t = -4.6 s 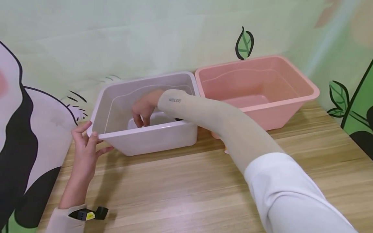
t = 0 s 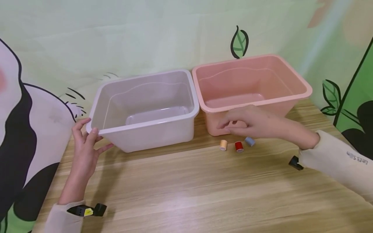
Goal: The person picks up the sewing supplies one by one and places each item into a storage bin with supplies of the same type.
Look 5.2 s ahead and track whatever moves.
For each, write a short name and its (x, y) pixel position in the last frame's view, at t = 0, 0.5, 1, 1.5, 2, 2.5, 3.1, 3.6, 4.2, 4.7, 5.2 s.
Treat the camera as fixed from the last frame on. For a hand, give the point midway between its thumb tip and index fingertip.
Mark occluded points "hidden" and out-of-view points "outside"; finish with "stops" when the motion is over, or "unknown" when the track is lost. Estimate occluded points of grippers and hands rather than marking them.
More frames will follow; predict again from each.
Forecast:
right hand: (218, 130) (226, 138) (233, 140) (241, 139) (244, 139) stops

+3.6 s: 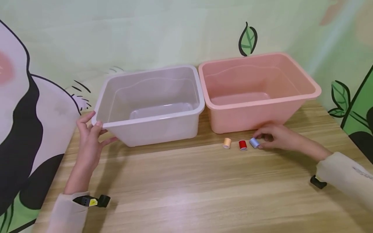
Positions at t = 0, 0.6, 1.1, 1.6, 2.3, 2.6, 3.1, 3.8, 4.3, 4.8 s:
light blue thread spool: (254, 142) (254, 142) (253, 142) (252, 142) (251, 141) (251, 141) (250, 142) (246, 140) (243, 143) (240, 141)
right hand: (248, 142) (247, 143) (247, 142) (247, 141) (246, 141) (246, 141) (244, 141) (241, 141) (238, 142) (236, 140)

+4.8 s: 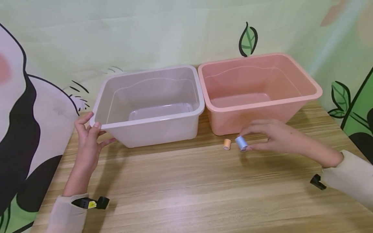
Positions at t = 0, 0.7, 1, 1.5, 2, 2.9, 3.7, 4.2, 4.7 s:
light blue thread spool: (241, 143) (240, 138) (241, 134) (242, 128) (242, 122) (241, 113) (243, 107) (244, 103) (246, 97)
right hand: (237, 142) (237, 137) (237, 134) (240, 129) (240, 124) (239, 116) (240, 110) (241, 106) (244, 102)

